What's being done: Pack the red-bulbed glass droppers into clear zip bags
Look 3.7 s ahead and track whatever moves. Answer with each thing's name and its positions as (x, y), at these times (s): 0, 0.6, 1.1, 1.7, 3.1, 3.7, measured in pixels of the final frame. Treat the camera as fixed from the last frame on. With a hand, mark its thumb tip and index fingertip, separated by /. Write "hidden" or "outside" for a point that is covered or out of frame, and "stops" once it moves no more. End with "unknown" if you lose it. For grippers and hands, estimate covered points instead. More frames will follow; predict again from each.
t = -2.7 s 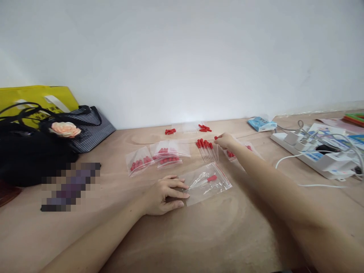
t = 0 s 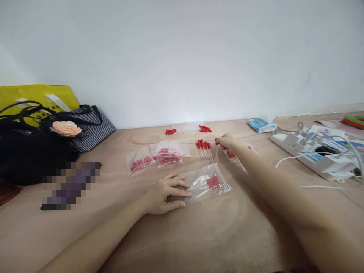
red-bulbed glass dropper: hidden (230, 161) (214, 170) (204, 180) hidden hidden
red-bulbed glass dropper: (211, 152) (211, 152) (211, 152) (211, 152) (214, 151) (230, 162)

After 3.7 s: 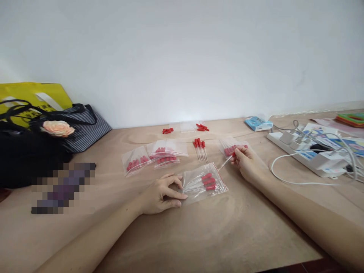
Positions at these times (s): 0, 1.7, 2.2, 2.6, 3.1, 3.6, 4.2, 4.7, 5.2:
red-bulbed glass dropper: (205, 151) (205, 151) (205, 150) (206, 150) (225, 160) (208, 167) (206, 170) (200, 176) hidden
right hand: (234, 148)/(235, 151) (214, 149)/(214, 152) (203, 143)/(205, 145) (205, 145)/(206, 145) (232, 148)/(232, 146) (218, 159)/(223, 158) (213, 168)/(217, 166) (212, 169)/(213, 169) (209, 169)/(208, 170)

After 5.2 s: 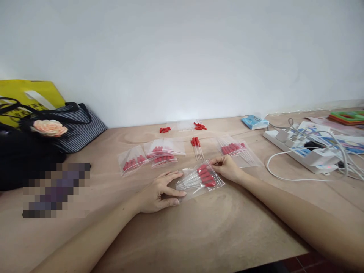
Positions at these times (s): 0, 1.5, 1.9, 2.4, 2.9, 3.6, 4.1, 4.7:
clear zip bag: (200, 180) (231, 143) (227, 146) (217, 147) stops
clear zip bag: (172, 146) (172, 146) (171, 146) (177, 179) (191, 189) (193, 179) stops
red-bulbed glass dropper: (200, 149) (200, 149) (200, 149) (200, 149) (201, 147) (209, 148) (215, 159) (209, 166)
left hand: (178, 202)/(186, 196) (159, 152)/(165, 146) (166, 149)/(169, 150) (188, 206)/(193, 190) (192, 216)/(192, 183) (184, 194)/(187, 177) (181, 193)/(185, 178) (182, 192)/(185, 174)
right hand: (206, 168)/(205, 169) (244, 137)/(250, 130) (235, 145)/(245, 138) (227, 149)/(228, 144) (199, 140)/(198, 139) (216, 131)/(218, 133) (224, 146)/(226, 149) (217, 153)/(219, 153)

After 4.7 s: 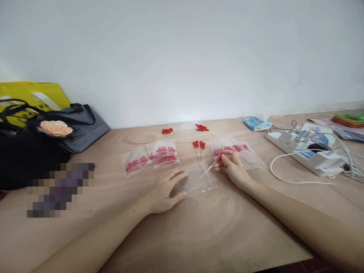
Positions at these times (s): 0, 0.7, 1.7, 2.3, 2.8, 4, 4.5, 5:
red-bulbed glass dropper: (212, 167) (192, 182) (193, 182) (193, 182) hidden hidden hidden hidden
red-bulbed glass dropper: (203, 152) (203, 152) (215, 152) (203, 165) (195, 177) hidden hidden hidden
red-bulbed glass dropper: (201, 151) (201, 151) (201, 151) (201, 151) (201, 151) (201, 151) (205, 149) (208, 147)
left hand: (185, 193)/(188, 175) (183, 191)/(187, 175) (180, 196)/(187, 185) (180, 195)/(186, 176) (181, 195)/(186, 175) (180, 195)/(186, 181) (180, 199)/(187, 181) (180, 199)/(187, 182)
right hand: (220, 155)/(222, 155) (204, 176)/(203, 178) (217, 138)/(218, 132) (215, 157)/(217, 156) (205, 170)/(206, 174) (209, 177)/(207, 178) unknown

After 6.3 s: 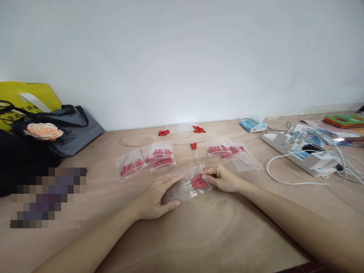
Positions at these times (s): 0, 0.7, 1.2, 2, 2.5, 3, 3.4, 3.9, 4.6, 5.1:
red-bulbed glass dropper: (196, 152) (196, 151) (217, 157) (192, 179) hidden hidden hidden hidden hidden hidden
red-bulbed glass dropper: (193, 152) (193, 152) (193, 152) (193, 152) (193, 152) (193, 152) (217, 160) (200, 167) (190, 174) (185, 180)
left hand: (177, 203)/(182, 177) (177, 205)/(184, 185) (177, 204)/(184, 184) (177, 203)/(182, 178) (177, 203)/(182, 180) (179, 204)/(184, 182) (178, 203)/(184, 182) (178, 203)/(181, 174) stops
right hand: (201, 180)/(203, 186) (194, 146)/(193, 148) (224, 142)/(224, 140) (203, 171)/(207, 170) (206, 162)/(204, 163) (195, 143)/(195, 144) (226, 145)/(230, 147) (210, 160)/(215, 160) (195, 169)/(198, 169) (196, 172)/(194, 168)

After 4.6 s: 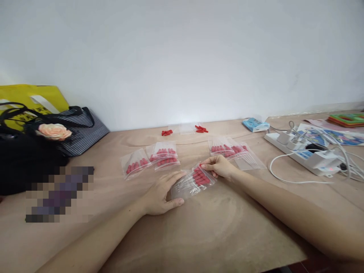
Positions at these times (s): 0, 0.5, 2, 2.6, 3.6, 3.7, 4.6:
clear zip bag: (192, 181) (192, 182) (201, 158) (196, 157) stops
left hand: (182, 201)/(186, 174) (182, 201)/(186, 174) (187, 187)/(191, 176) (186, 170)/(186, 173) (184, 170)/(188, 169) stops
right hand: (199, 168)/(201, 168) (199, 171)/(198, 167) (216, 170)/(214, 166) (195, 168)/(195, 164) (209, 171)/(207, 168) (209, 170)/(207, 168) (208, 170)/(205, 165)

